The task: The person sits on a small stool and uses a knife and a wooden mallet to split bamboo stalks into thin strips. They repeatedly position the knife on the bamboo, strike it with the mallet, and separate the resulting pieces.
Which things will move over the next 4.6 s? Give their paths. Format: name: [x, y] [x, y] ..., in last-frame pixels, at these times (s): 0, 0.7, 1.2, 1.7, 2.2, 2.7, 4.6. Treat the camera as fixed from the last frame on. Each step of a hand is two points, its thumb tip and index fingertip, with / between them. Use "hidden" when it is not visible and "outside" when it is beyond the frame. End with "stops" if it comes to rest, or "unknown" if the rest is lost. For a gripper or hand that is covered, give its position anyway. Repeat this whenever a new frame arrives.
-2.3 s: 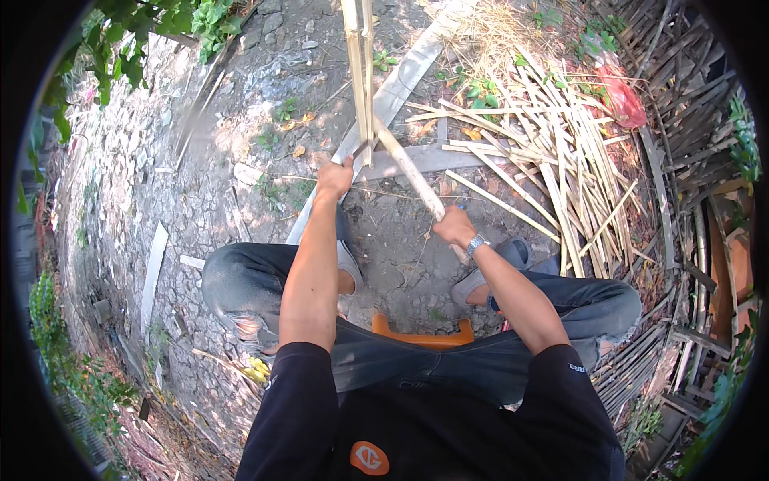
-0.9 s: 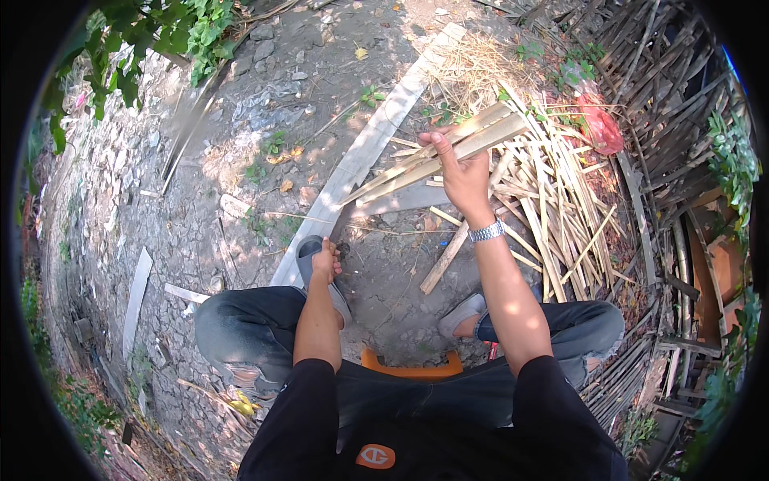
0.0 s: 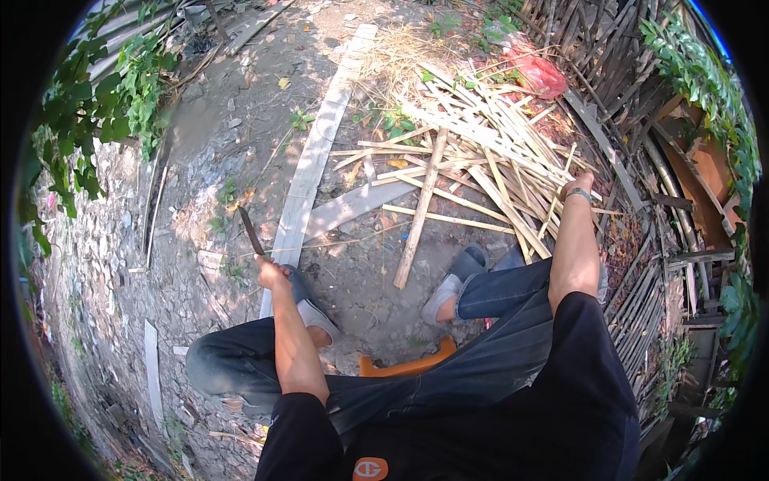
long knife with wooden handle: [252, 234] [237, 238] [181, 156] [214, 174] [235, 162] [206, 156] [216, 177]
round wooden stick mallet: [423, 207] [423, 207] [423, 207] [423, 207] [423, 207] [423, 207] outside
split bamboo piece: hidden [464, 165] [394, 104] [274, 171] [257, 164] [251, 180] [239, 194]
left hand: [254, 254]/[272, 261] [237, 265]/[255, 274] [181, 201]/[202, 208] [237, 269]/[241, 283] [263, 242]/[256, 244] [241, 230]/[245, 241] [234, 223]/[236, 239]
right hand: [582, 166]/[578, 171] [473, 218]/[475, 212] [395, 95]/[404, 64] [282, 184]/[280, 169] [274, 189]/[275, 163] [286, 213]/[296, 170] outside

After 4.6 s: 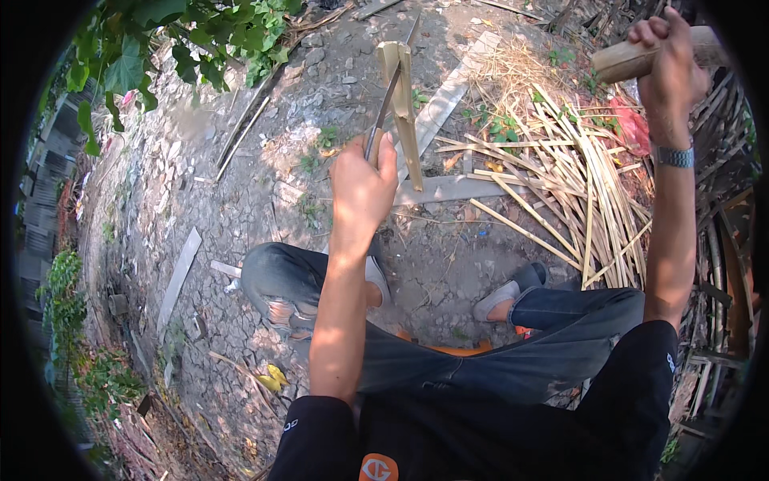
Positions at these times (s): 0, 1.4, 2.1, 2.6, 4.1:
long knife with wooden handle: [389, 94] [411, 113] [391, 124] [393, 141] [399, 202]
round wooden stick mallet: [679, 51] [488, 141] [567, 103] [611, 80] [534, 102]
split bamboo piece: [404, 117] [416, 103] [399, 105] [388, 89] [368, 97]
left hand: [391, 135]/[382, 152] [396, 120]/[376, 127] [383, 146]/[366, 160] [383, 161]/[371, 172] [397, 215]/[389, 221]
right hand: [650, 41]/[640, 45] [512, 172]/[521, 167] [536, 134]/[539, 132] [589, 77]/[591, 80] [484, 219]/[492, 210]

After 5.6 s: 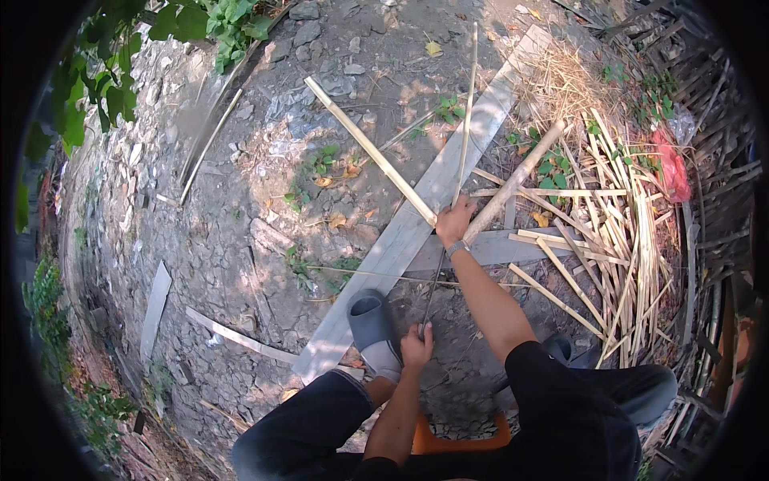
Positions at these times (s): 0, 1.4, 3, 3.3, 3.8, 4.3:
long knife with wooden handle: [430, 295] [449, 336] hidden [551, 341] [547, 370] [563, 402]
left hand: [430, 324]/[422, 329] [432, 332]/[447, 333] unknown
right hand: [447, 209]/[457, 198] [623, 361]/[638, 350] [595, 302]/[594, 305] [549, 357]/[551, 350] [535, 383]/[542, 373] [548, 406]/[557, 404]

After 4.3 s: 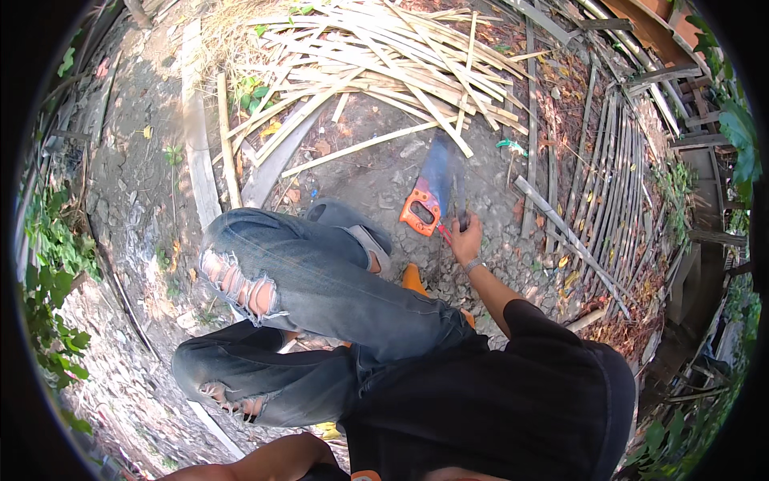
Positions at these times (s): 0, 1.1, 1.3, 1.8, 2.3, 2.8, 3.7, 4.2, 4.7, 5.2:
long knife with wooden handle: [461, 207] hidden hidden [495, 220] stops
tapered bamboo strip: [423, 99] [423, 99] [412, 87] [475, 60] [180, 174] [133, 299] [293, 124] [241, 98] [184, 108] [150, 327]
small orange plastic stool: [415, 283] [415, 283] [415, 283] [415, 283] [415, 283] [415, 283] [387, 325] [361, 319] [344, 298] [344, 298]
right hand: [459, 222]/[469, 213] [444, 144]/[459, 132] [454, 138]/[463, 131] [538, 92]/[548, 85] [346, 162]/[327, 135] [260, 307]/[241, 183] [288, 47]/[303, 38] [243, 54]/[249, 44] [128, 98]/[133, 59] [160, 382]/[124, 359]

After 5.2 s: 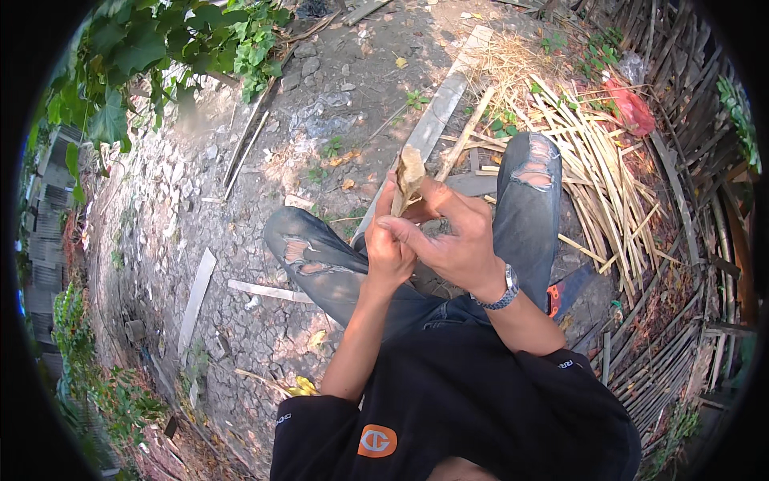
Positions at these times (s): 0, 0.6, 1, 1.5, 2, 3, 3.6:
long knife with wooden handle: [579, 345] [579, 345] [579, 345] [579, 345] [579, 345] [575, 337] [547, 93]
tapered bamboo strip: [406, 180] [277, 230] [327, 174] [346, 148] [349, 138] [338, 144] [476, 191]
left hand: [417, 216]/[393, 182] [286, 218]/[296, 215] [331, 164]/[341, 174] [346, 129]/[358, 149] [358, 135]/[368, 148] [320, 115]/[325, 113] [490, 194]/[478, 181]
right hand: [403, 220]/[413, 168] [569, 256]/[579, 247] [550, 351]/[564, 354] [550, 368]/[559, 378] [532, 340]/[539, 343] [559, 344]/[555, 348] [489, 190]/[518, 182]

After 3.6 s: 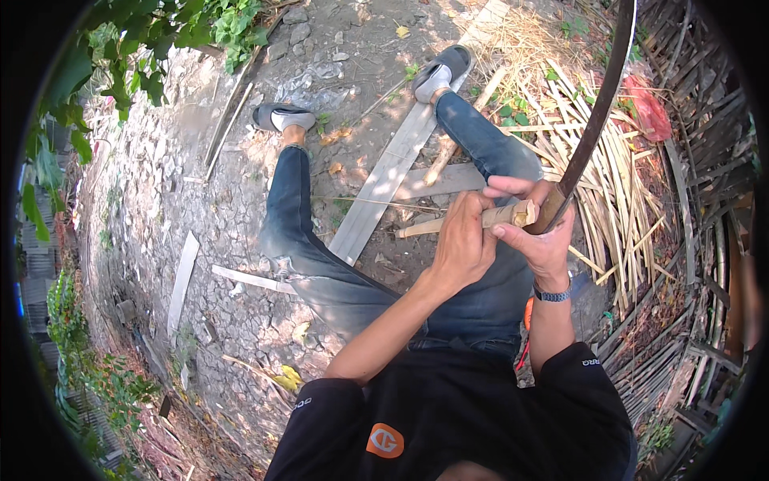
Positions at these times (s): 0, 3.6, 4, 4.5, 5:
long knife with wooden handle: [596, 123] hidden [399, 33] [396, 223] [404, 217]
tapered bamboo strip: [481, 219] [440, 77] [361, 125] [259, 148] [247, 160]
left hand: [496, 219]/[484, 203] [188, 146]/[195, 133] [386, 136]/[393, 122] [258, 123]/[268, 104] [239, 134]/[247, 116]
right hand: [497, 225]/[533, 218] [475, 15]/[478, 28] [339, 120]/[371, 108] [417, 235]/[408, 247] [421, 219]/[413, 231]

